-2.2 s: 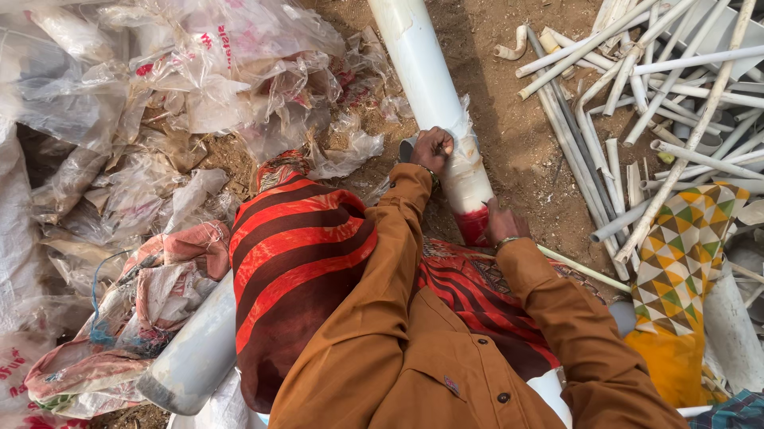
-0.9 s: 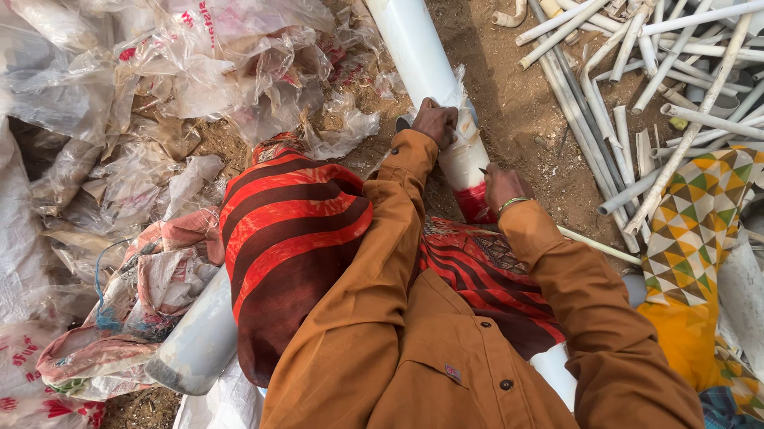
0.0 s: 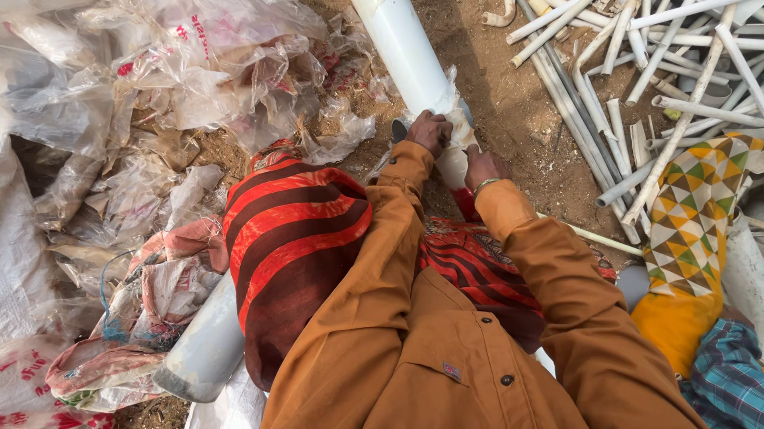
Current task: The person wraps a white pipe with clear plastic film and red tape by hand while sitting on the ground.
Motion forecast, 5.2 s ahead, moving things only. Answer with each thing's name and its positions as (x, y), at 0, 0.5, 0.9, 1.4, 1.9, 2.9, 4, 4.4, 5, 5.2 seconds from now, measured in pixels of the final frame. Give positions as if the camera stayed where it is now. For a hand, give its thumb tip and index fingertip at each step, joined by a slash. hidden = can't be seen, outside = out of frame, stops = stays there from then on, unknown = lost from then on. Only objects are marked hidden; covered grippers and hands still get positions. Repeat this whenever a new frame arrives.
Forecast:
large white pipe with red tape and clear film: (426, 91) (423, 90) (429, 90) (425, 79) (428, 72) (425, 83) (428, 90) stops
small metal blade: (470, 157) (466, 151) hidden hidden hidden (472, 135) (494, 179) hidden hidden hidden
left hand: (440, 141)/(443, 139) (447, 150)/(455, 136) (450, 137)/(453, 136) (453, 117)/(460, 112) (458, 119)/(465, 113) (448, 120)/(452, 121) (452, 134)/(454, 132) (448, 140)/(452, 135) stops
right hand: (472, 161)/(472, 150) (472, 162)/(475, 158) (491, 203)/(494, 196) (479, 134)/(484, 132) (505, 163)/(495, 162) (482, 144)/(480, 138) (504, 183)/(501, 177) (496, 185)/(491, 173) (495, 199)/(495, 186) (500, 200)/(499, 193)

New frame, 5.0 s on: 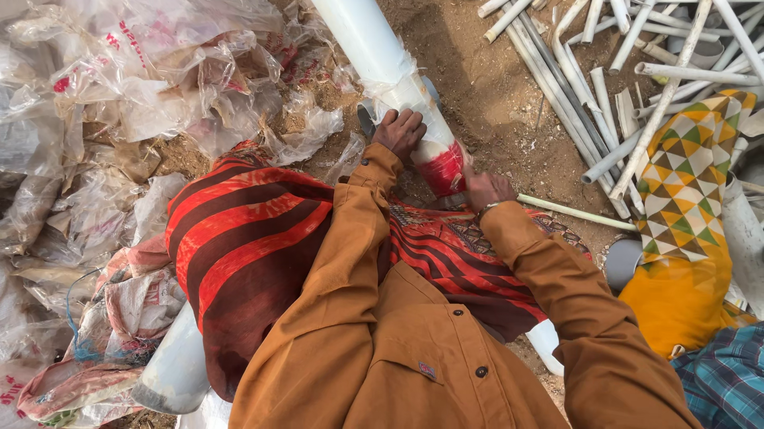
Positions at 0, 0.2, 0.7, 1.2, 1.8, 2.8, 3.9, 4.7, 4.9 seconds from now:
small metal blade: hidden hidden (467, 180) (463, 173) hidden (451, 165) stops
left hand: (413, 140)/(417, 133) (416, 135)/(422, 129) (424, 142)/(425, 138) (418, 140)/(421, 138) (421, 145)/(425, 138) (424, 147)/(428, 142) (400, 149)/(428, 137) (401, 159)/(417, 148) (406, 155)/(420, 141)
right hand: (470, 190)/(469, 176) (476, 190)/(475, 182) (476, 188)/(476, 182) (474, 183)/(471, 171) (468, 182)/(462, 174) (452, 167)/(447, 170) stops

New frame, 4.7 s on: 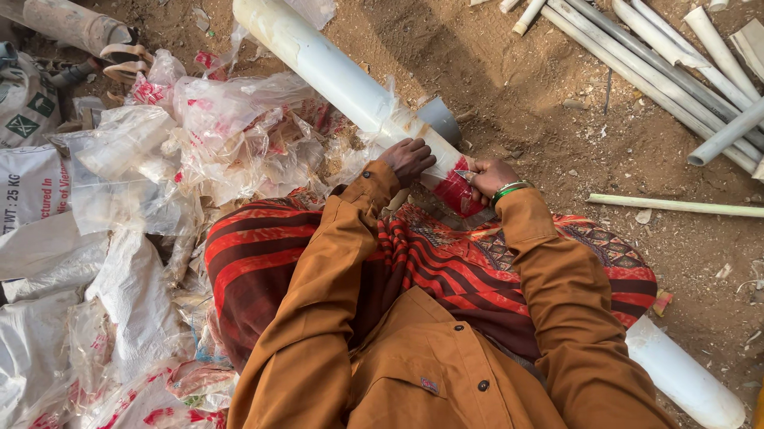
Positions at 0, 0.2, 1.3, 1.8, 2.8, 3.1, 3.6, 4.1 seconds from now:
large white pipe with red tape and clear film: (381, 117) (379, 114) (366, 107) (367, 109) (370, 110) (366, 110) (366, 109) (373, 106)
small metal blade: (464, 175) (467, 173) hidden hidden hidden (415, 128) (454, 165) hidden
left hand: (415, 176)/(425, 162) (417, 171)/(424, 156) (385, 124)/(378, 124) (387, 125)/(378, 125) (391, 129)/(386, 124) (392, 129)/(384, 123) (392, 131)/(386, 124) (395, 127)/(389, 114)
right hand: (466, 176)/(465, 182) (468, 176)/(465, 181) (407, 130)/(408, 124) (406, 115)/(408, 109) (432, 139)/(436, 136) (422, 134)/(421, 128) (461, 170)/(456, 163) (469, 169)/(465, 162)

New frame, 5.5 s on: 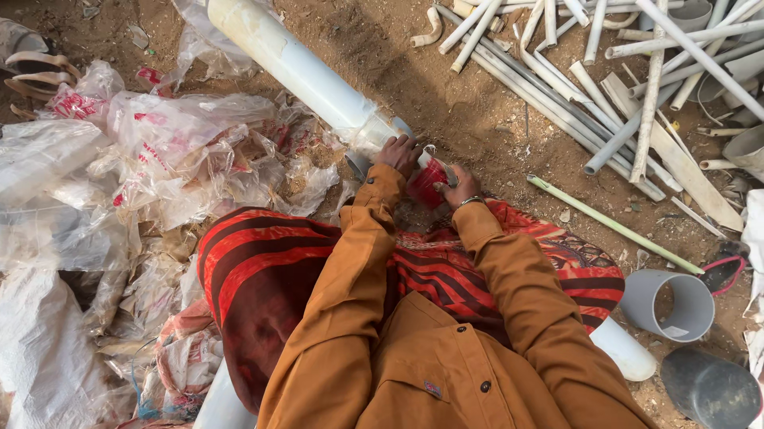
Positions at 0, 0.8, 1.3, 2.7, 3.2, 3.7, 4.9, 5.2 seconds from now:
large white pipe with red tape and clear film: (356, 119) (353, 107) (342, 109) (337, 71) (327, 67) (328, 71) (328, 88) (330, 93)
small metal blade: hidden hidden hidden (480, 178) (400, 113) hidden hidden hidden
left hand: (416, 170)/(417, 153) (376, 159)/(372, 138) (440, 185)/(420, 165) (391, 118)/(391, 113) (381, 119)/(384, 110) (384, 118)/(386, 109) (382, 138)/(385, 123) (381, 134)/(384, 123)
right hand: (434, 186)/(446, 169) (458, 234)/(483, 193) (454, 232)/(471, 187) (475, 185)/(478, 177) (407, 116)/(404, 112) (410, 118)/(400, 114) (439, 168)/(441, 171) (409, 141)/(406, 134)

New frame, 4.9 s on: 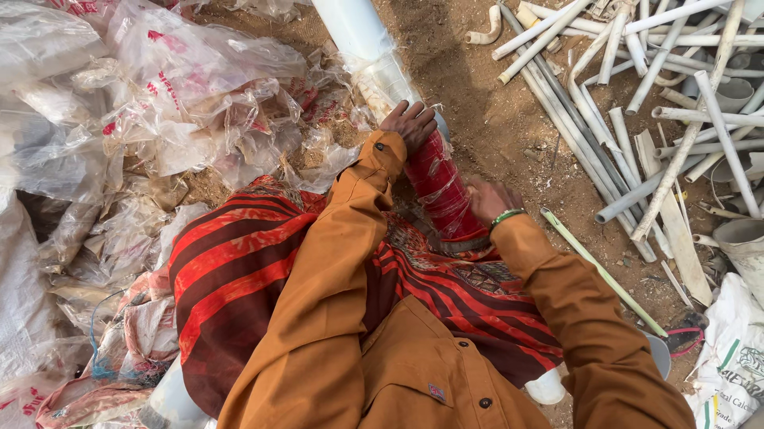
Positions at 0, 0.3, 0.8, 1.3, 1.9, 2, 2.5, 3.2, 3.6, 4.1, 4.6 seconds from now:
left hand: (417, 136)/(426, 121) (418, 131)/(424, 121) (414, 137)/(422, 124) (413, 139)/(420, 126) (413, 143)/(421, 129) (414, 143)/(422, 129) (414, 147)/(423, 132) (413, 147)/(421, 131) (415, 139)/(415, 135) (418, 145)/(418, 139) (385, 85)/(351, 81)
right hand: (471, 186)/(470, 188) (447, 148)/(445, 140) (465, 186)/(461, 185) (468, 204)/(462, 204) (464, 191)/(460, 190) (469, 215)/(466, 208) (463, 184)/(455, 178) (459, 198)/(458, 181) (419, 195)/(455, 162) (425, 192)/(458, 172) (419, 196)/(458, 167)

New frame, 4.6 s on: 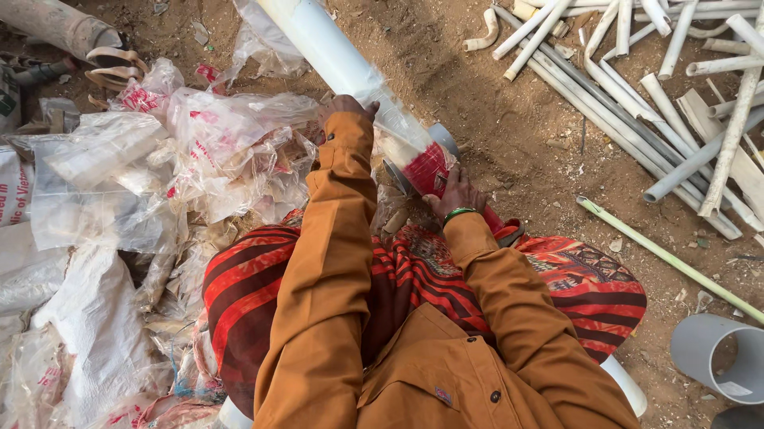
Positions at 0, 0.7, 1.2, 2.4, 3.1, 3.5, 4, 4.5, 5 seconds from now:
small metal blade: hidden hidden (497, 164) (438, 122) hidden hidden hidden hidden hidden
left hand: (375, 105)/(345, 109) (376, 129)/(375, 133) (380, 131)/(381, 135) (397, 123)/(400, 144) (402, 131)/(406, 148) (397, 135)/(402, 152) (400, 139)/(369, 143) (433, 147)/(432, 140) (420, 151)/(419, 138)
right hand: (425, 199)/(458, 164) (434, 196)/(465, 167) (483, 177)/(523, 138) (439, 124)/(446, 129) (460, 161)/(450, 158) (449, 148)/(439, 145) (476, 203)/(473, 191) (434, 155)/(439, 148) (469, 182)/(466, 172)

